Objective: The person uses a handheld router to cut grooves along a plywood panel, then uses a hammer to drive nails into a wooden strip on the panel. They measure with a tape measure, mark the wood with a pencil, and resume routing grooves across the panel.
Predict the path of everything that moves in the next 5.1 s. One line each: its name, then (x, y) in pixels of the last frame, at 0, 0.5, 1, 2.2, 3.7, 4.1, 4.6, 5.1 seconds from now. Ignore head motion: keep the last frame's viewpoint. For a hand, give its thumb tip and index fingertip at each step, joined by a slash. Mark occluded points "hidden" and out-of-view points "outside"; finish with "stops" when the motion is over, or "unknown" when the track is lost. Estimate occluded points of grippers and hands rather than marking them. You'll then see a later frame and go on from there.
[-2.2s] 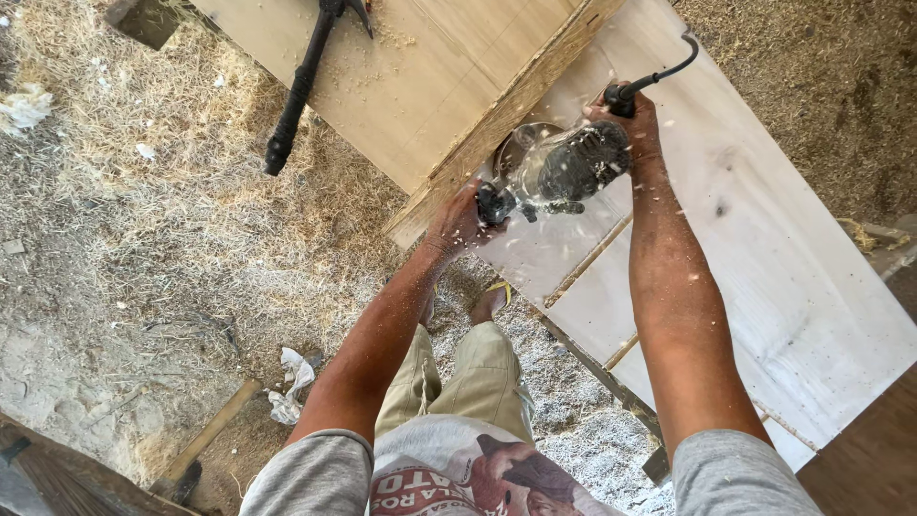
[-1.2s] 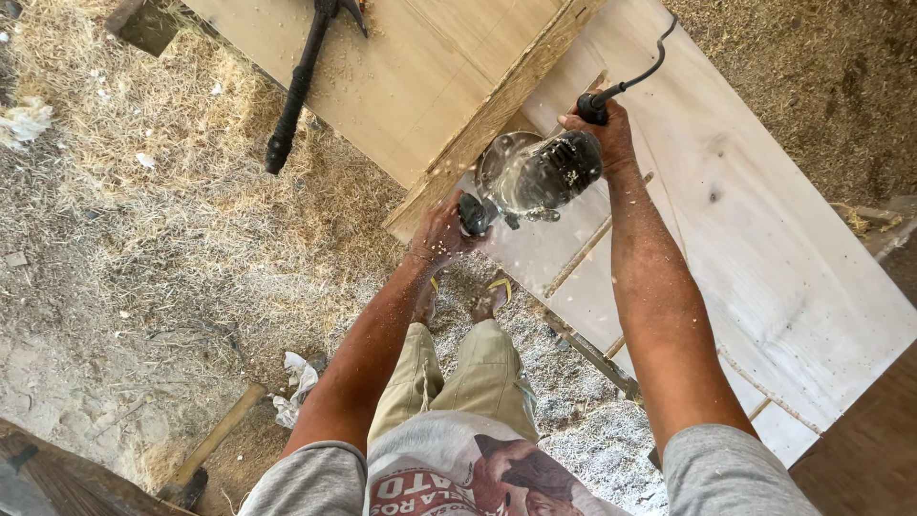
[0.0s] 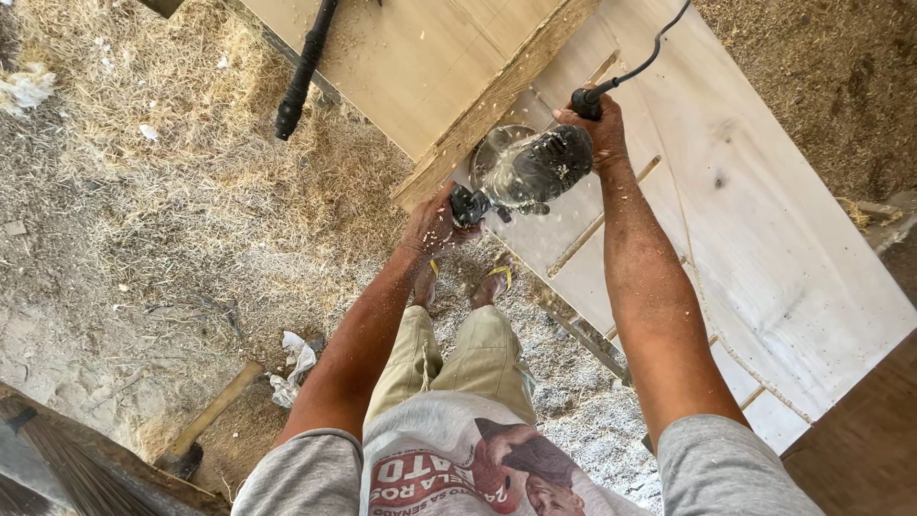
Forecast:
gray and black corded router: (530, 165) (525, 172) (515, 182) (508, 193) (499, 204) (497, 205) stops
left hand: (475, 222)/(463, 192) (475, 233)/(459, 192) (457, 247)/(448, 199) (464, 248)/(441, 215) (460, 258)/(440, 220) (456, 256)/(437, 227) (456, 260)/(433, 221) (453, 262)/(430, 221)
right hand: (552, 109)/(567, 105) (548, 113)/(560, 108) (537, 122)/(551, 114) (532, 134)/(546, 127) (521, 142)/(535, 136) (519, 142)/(532, 137) (516, 145)/(530, 139) (512, 145)/(524, 135)

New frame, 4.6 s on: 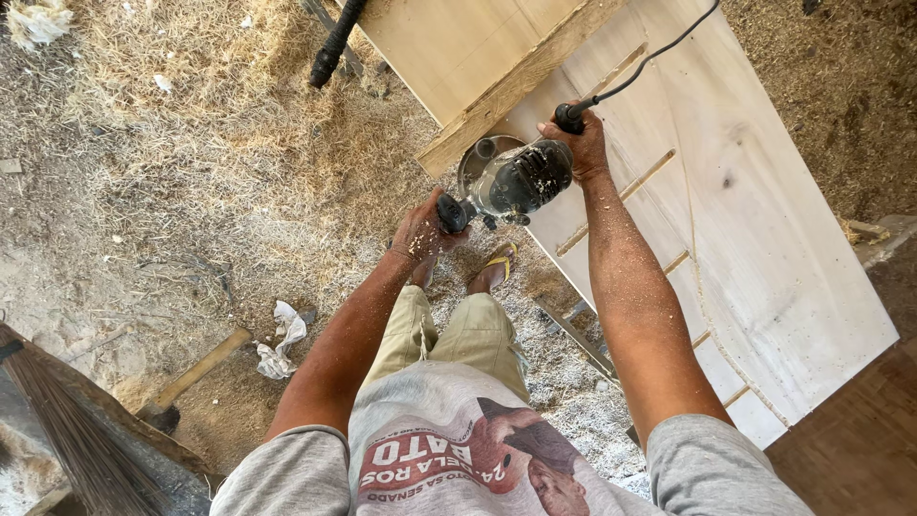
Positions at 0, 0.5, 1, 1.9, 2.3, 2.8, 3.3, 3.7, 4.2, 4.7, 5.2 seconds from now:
gray and black corded router: (516, 179) (512, 180) (511, 182) (555, 249) (673, 312) (743, 377) (748, 383) stops
left hand: (466, 235)/(447, 194) (463, 237)/(444, 194) (461, 240)/(445, 204) (494, 265)/(482, 237) (614, 294)/(586, 286) (687, 346)/(645, 354) (696, 349)/(681, 340) (667, 272)/(650, 278) (486, 182)/(473, 183) (477, 119)/(471, 122) (496, 110)/(488, 97)
right hand: (539, 124)/(553, 119) (534, 124)/(547, 115) (533, 128)/(542, 114) (597, 211)/(598, 210) (692, 304)/(686, 313) (730, 378)/(723, 391) (749, 383)/(747, 396) (741, 282)/(740, 286) (524, 162)/(526, 159) (522, 90)/(536, 80) (520, 83)/(534, 77)

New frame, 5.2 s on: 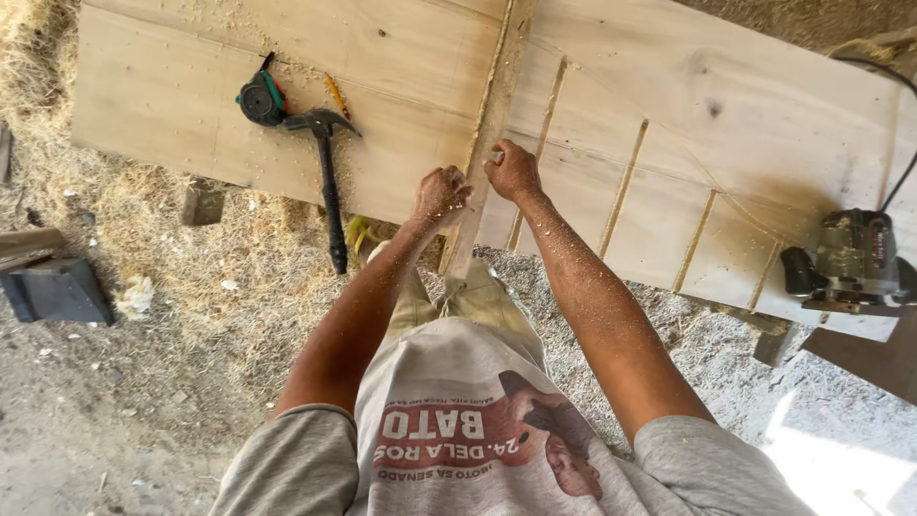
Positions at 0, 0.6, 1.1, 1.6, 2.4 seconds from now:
black claw hammer: (328, 179) (335, 182) (396, 161) (499, 246) (488, 247)
left hand: (475, 186)/(463, 179) (357, 173)/(326, 164) (391, 131)/(404, 150) (484, 169)/(475, 177) (513, 178)/(534, 115)
right hand: (480, 158)/(488, 142) (360, 180)/(358, 177) (381, 193)/(390, 154) (511, 219)/(505, 245) (474, 256)/(476, 269)

